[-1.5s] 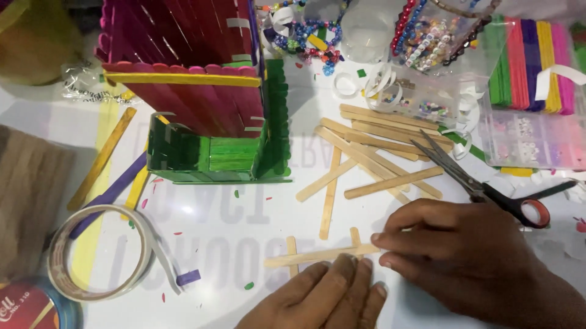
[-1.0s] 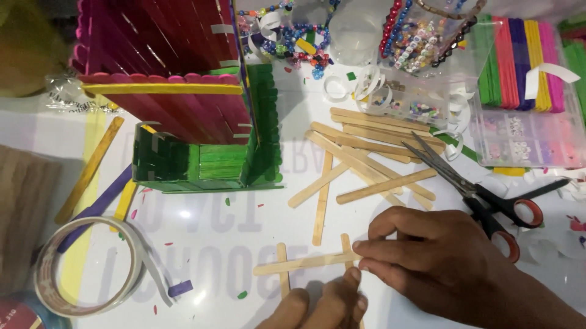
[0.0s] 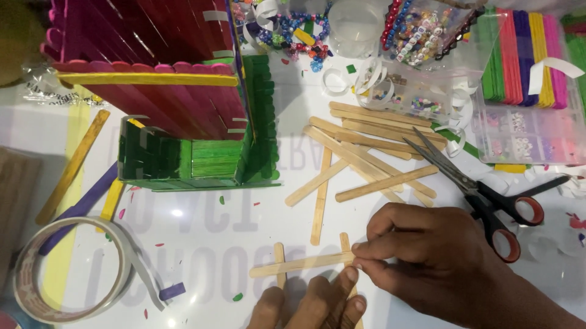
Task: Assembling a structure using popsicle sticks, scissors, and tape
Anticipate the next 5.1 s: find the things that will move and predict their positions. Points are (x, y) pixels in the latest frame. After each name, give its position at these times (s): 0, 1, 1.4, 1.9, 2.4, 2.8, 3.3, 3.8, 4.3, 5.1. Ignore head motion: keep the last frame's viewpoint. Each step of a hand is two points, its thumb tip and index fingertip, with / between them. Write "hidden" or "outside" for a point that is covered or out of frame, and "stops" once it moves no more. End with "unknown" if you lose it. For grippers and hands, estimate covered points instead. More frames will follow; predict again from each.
H-shaped popsicle stick frame: (312, 262) (312, 261) (314, 261) (317, 273) (317, 273) (317, 273) (320, 271) (330, 267) (336, 265) (388, 244)
left hand: (353, 294)/(349, 267) (349, 290)/(335, 273) (345, 322)/(363, 291) (272, 261)/(241, 279) (226, 261)/(253, 247) (239, 248)/(245, 226) (272, 283)/(255, 296) (260, 275)/(265, 288) (282, 278)/(258, 277) (316, 269)/(322, 219)
right hand: (359, 260)/(356, 257) (364, 259)/(352, 265) (372, 260)/(356, 251) (397, 228)/(379, 228) (389, 237)/(380, 231) (391, 222)/(388, 221) (375, 268)/(363, 270) (375, 275)/(367, 245) (390, 276)/(394, 274) (482, 239)/(475, 229)

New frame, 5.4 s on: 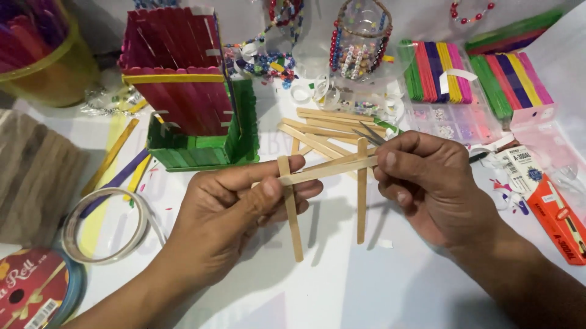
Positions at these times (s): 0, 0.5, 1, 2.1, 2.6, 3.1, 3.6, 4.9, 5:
H-shaped popsicle stick frame: (325, 171) (324, 177) (333, 186) (329, 183) (329, 185) (329, 185) (332, 177) stops
left hand: (276, 185)/(303, 163) (277, 184)/(300, 164) (303, 210)/(312, 179) (293, 195)/(299, 180) (295, 199)/(303, 192) (295, 199)/(304, 182) (252, 174)/(297, 156) (289, 193)/(289, 165) (290, 191)/(293, 169)
right hand: (385, 158)/(384, 161) (376, 186)/(358, 157) (375, 178)/(372, 178) (366, 183)/(364, 189) (365, 182)/(363, 185) (368, 182)/(366, 192) (375, 174)/(372, 176) (377, 176)/(370, 178) (369, 176)/(367, 176)

